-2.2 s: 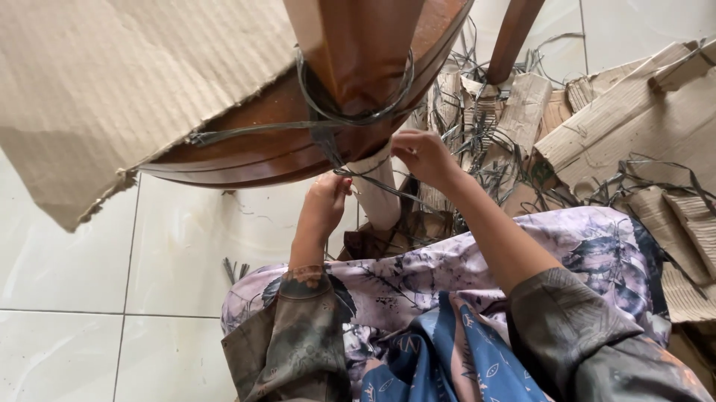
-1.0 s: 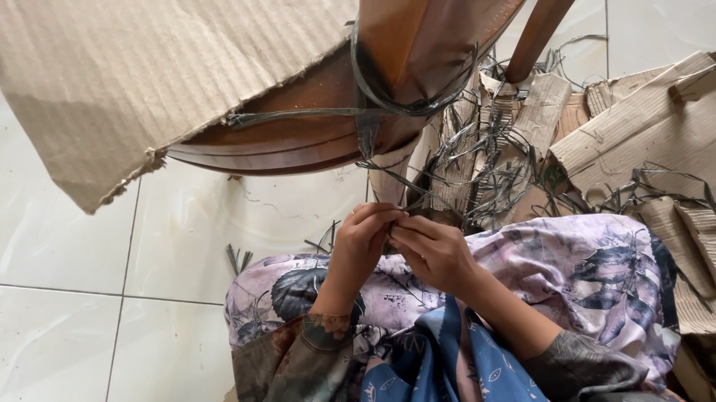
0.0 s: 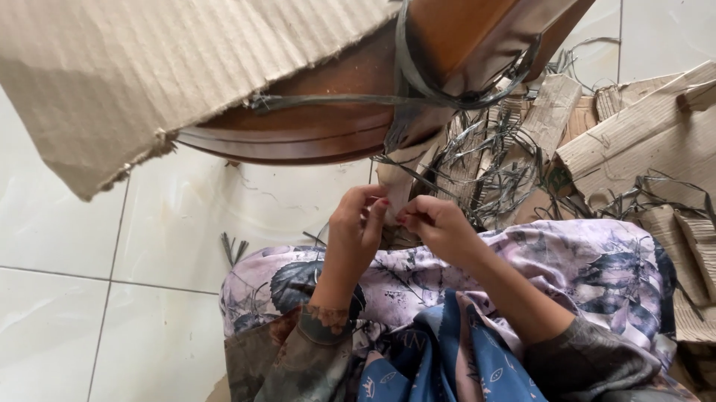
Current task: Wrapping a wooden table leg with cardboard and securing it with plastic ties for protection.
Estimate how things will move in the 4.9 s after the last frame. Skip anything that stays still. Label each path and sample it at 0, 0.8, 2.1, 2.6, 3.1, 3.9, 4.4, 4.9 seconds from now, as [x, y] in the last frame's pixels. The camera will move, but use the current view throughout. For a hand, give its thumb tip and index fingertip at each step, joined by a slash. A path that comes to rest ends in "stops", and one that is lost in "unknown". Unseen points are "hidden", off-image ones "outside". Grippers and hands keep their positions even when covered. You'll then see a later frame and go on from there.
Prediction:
dark plastic tie: [394, 212] [391, 212] [404, 200] [402, 208] [394, 196] stops
left hand: [382, 198]/[384, 194] [360, 198]/[376, 220] [391, 196]/[388, 196] [395, 194]/[394, 193] [395, 197]/[393, 193] [389, 191]/[389, 192] [392, 196]/[392, 200] [384, 200]/[382, 197]
right hand: [402, 220]/[401, 224] [404, 220]/[405, 214] [426, 221]/[427, 218] [405, 237]/[406, 229] [404, 196]/[393, 195] [393, 200]/[393, 197] [397, 197]/[394, 192] [398, 195]/[402, 191]

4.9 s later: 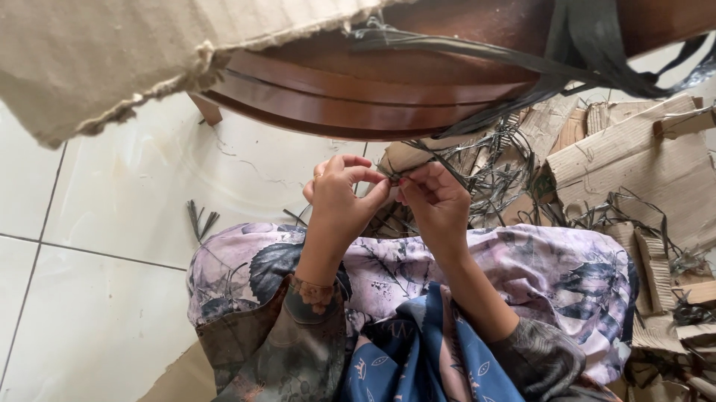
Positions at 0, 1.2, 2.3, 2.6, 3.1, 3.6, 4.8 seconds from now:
dark plastic tie: hidden hidden hidden hidden [406, 228] [407, 221] [387, 214]
left hand: [388, 184]/[385, 181] [375, 165]/[369, 163] [379, 231]/[380, 223] [390, 227]/[389, 217] [396, 211]/[401, 221] [338, 193]/[336, 197] [371, 214]/[371, 214]
right hand: [402, 181]/[407, 177] [423, 193]/[423, 187] [421, 209]/[426, 192] [426, 213]/[432, 189] [416, 243]/[413, 232] [484, 202]/[485, 197] [413, 197]/[410, 184]

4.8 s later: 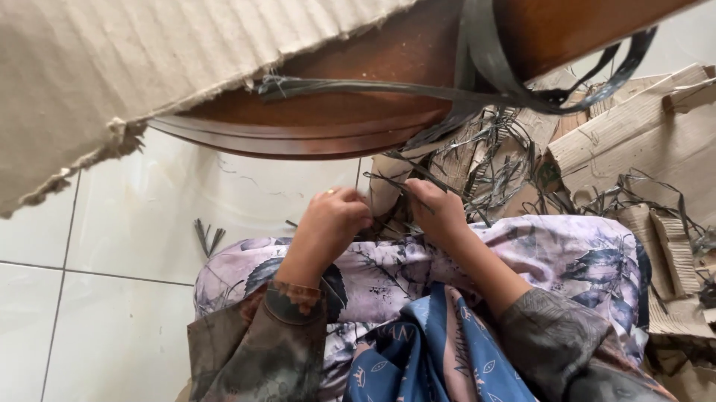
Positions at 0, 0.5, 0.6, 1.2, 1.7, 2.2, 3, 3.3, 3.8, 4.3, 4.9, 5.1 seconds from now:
dark plastic tie: [386, 219] [388, 217] [390, 216] [390, 207] [386, 205] [379, 204] [378, 220] [382, 194] [386, 197] stops
left hand: [369, 221]/[369, 221] [390, 216]/[404, 210] [392, 215]/[402, 209] [377, 219]/[385, 198] [381, 212]/[379, 196] [376, 202]/[374, 189] [381, 210]/[381, 227] [358, 177]/[368, 199] [352, 170]/[366, 181] [386, 198]/[381, 196] [391, 204]/[387, 211] [390, 205]/[383, 215]
right hand: [412, 199]/[408, 187] [392, 219]/[396, 221] [391, 220]/[396, 219] [396, 202]/[391, 203] [386, 209]/[388, 210] [385, 207]/[381, 206] [380, 217]/[378, 211] [400, 201]/[401, 204] [395, 211]/[393, 202] [395, 222]/[388, 224] [392, 203]/[396, 197] [394, 201]/[393, 202]

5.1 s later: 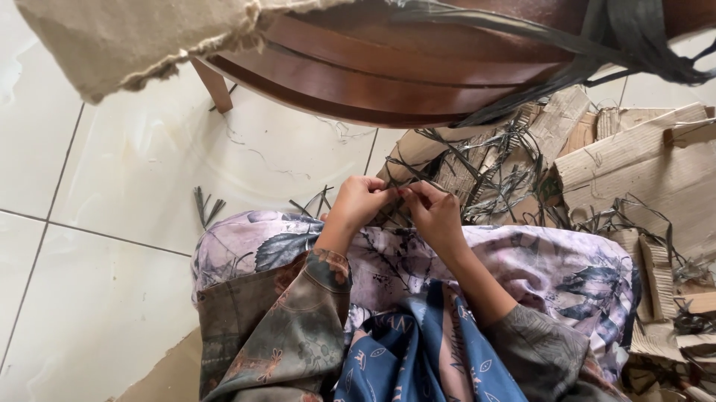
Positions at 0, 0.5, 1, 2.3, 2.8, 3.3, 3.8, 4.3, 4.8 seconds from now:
dark plastic tie: [398, 193] [402, 194] [390, 186] [389, 204] [404, 200] [395, 193] [395, 187] [392, 184] [388, 186]
left hand: [401, 195]/[392, 205] [405, 193]/[396, 200] [398, 197]/[385, 184] [369, 200]/[373, 194] [397, 200]/[409, 199] [396, 199]/[397, 198] [390, 192]/[392, 186] [388, 179]/[386, 177] [386, 184]/[386, 180]
right hand: [404, 193]/[402, 194] [406, 190]/[404, 194] [400, 178]/[401, 186] [411, 197]/[409, 204] [396, 212]/[398, 211] [401, 201]/[395, 189] [403, 190]/[395, 193] [391, 191]/[399, 189] [391, 192]/[391, 186]

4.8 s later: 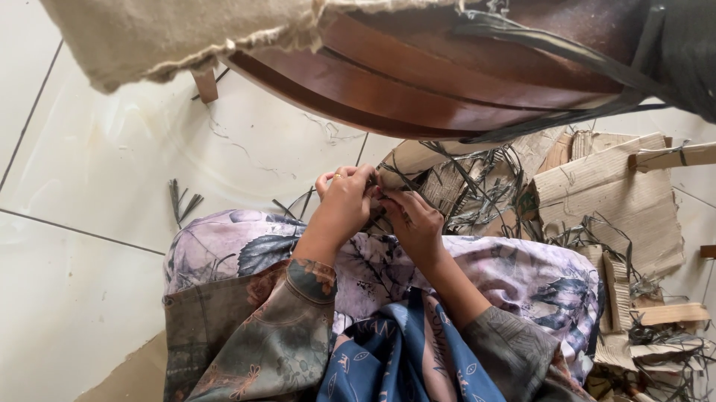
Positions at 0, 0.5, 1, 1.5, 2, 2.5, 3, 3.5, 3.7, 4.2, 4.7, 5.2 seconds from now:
dark plastic tie: [377, 192] [379, 194] [380, 194] [390, 201] [393, 200] [397, 200] [383, 198] [389, 188] [395, 191] [402, 197] [403, 198] [396, 195]
left hand: [375, 189]/[375, 186] [377, 195]/[379, 190] [368, 180]/[365, 166] [394, 203]/[391, 204] [389, 197]/[397, 196] [398, 198]/[385, 196] [379, 192]/[358, 196] [372, 183]/[359, 178] [393, 192]/[387, 190] [404, 195]/[399, 195] [405, 197]/[403, 195] [404, 203]/[403, 195]
right hand: [380, 199]/[381, 193] [381, 200]/[381, 201] [389, 198]/[385, 195] [395, 210]/[396, 206] [397, 197]/[396, 205] [400, 192]/[401, 203] [386, 206]/[390, 204] [405, 189]/[413, 192] [405, 190]/[412, 194] [402, 201]/[409, 203] [399, 211]/[402, 215] [400, 196]/[401, 196]

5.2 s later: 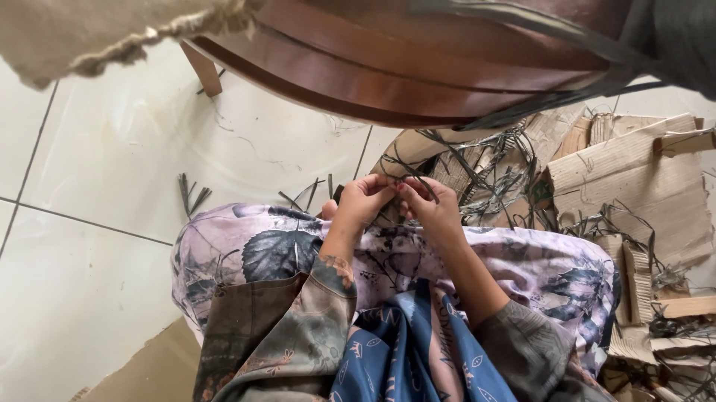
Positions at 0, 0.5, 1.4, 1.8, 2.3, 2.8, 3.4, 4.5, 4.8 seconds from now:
round wooden table with cardboard padding: [447, 31] [447, 31] [447, 31] [447, 31] [447, 31] [447, 31] [447, 21] outside outside
left hand: [405, 192]/[404, 184] [399, 185]/[397, 182] [394, 184]/[392, 184] [394, 186]/[395, 180] [395, 188]/[393, 187] [372, 157]/[359, 129] [397, 145]/[380, 90] [387, 102]/[362, 82] [380, 101]/[348, 57]
right hand: [401, 185]/[402, 185] [396, 188]/[400, 178] [403, 181]/[415, 171] [403, 182]/[415, 174] [402, 185]/[416, 169] [399, 185]/[424, 155] [370, 172]/[387, 167] [364, 145]/[372, 145] [358, 142]/[375, 116]

